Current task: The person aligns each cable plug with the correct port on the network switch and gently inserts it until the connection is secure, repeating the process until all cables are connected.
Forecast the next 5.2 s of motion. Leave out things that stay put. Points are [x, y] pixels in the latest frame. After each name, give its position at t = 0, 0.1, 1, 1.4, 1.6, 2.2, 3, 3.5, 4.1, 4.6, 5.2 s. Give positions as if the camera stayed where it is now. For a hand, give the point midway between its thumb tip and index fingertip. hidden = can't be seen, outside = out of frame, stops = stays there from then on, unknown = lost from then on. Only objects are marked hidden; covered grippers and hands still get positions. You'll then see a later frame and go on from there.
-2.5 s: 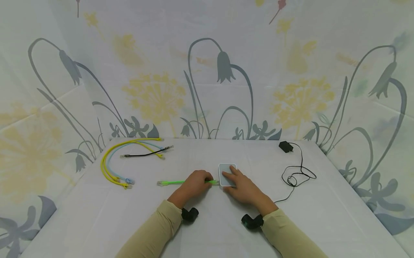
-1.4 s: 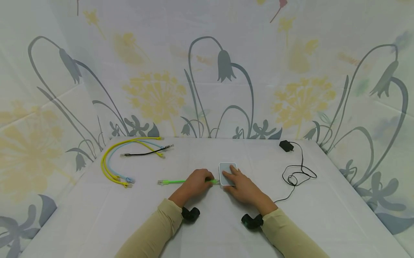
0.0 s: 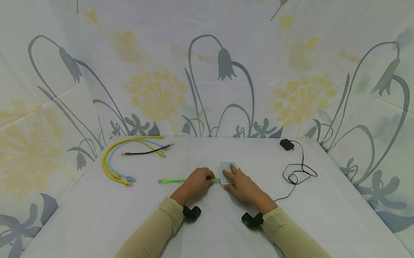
left hand: [216, 181] [216, 180] [216, 180] [216, 180] [217, 180] [217, 180] [217, 180] [216, 180] [213, 173] [204, 168] [192, 162]

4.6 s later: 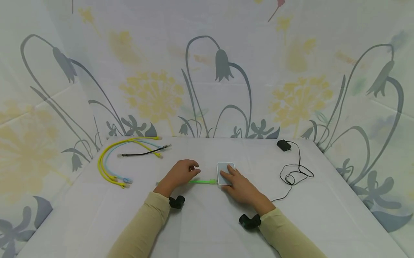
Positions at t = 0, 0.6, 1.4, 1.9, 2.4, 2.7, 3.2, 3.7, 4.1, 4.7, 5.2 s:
left hand: [202, 169] [189, 163] [178, 154] [171, 150] [166, 148] [166, 148] [166, 149] [165, 150] [166, 148] [166, 151] [174, 155]

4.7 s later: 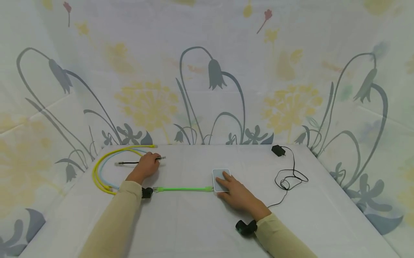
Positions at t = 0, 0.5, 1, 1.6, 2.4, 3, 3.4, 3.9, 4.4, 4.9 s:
short black network cable: [139, 163] [144, 166] [149, 172] [154, 175] [159, 180] [164, 182] [168, 183] [172, 183] [176, 184] [178, 184]
left hand: [162, 158] [169, 162] [176, 168] [181, 172] [189, 178] [194, 180] [197, 181] [201, 182] [204, 182] [206, 183]

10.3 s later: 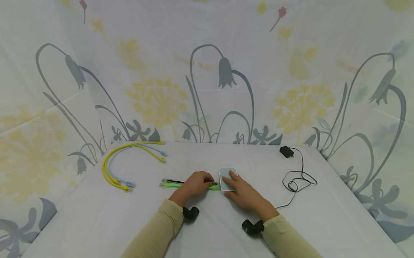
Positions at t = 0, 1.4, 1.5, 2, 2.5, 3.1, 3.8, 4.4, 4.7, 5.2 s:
left hand: [215, 182] [186, 170] [185, 171] [172, 174] [156, 177] [146, 180] [138, 183] stops

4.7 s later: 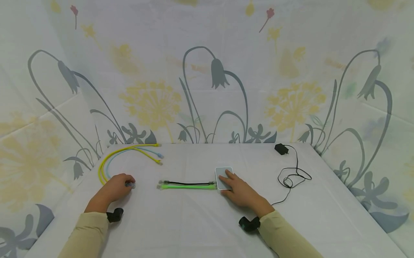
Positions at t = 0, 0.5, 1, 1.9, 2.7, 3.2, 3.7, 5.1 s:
light blue network cable: [115, 156] [116, 155] [116, 155] [121, 155] [125, 156] [128, 156] [130, 156] [137, 158]
left hand: [135, 185] [135, 184] [136, 184] [150, 179] [160, 177] [166, 176] [169, 176] [184, 175]

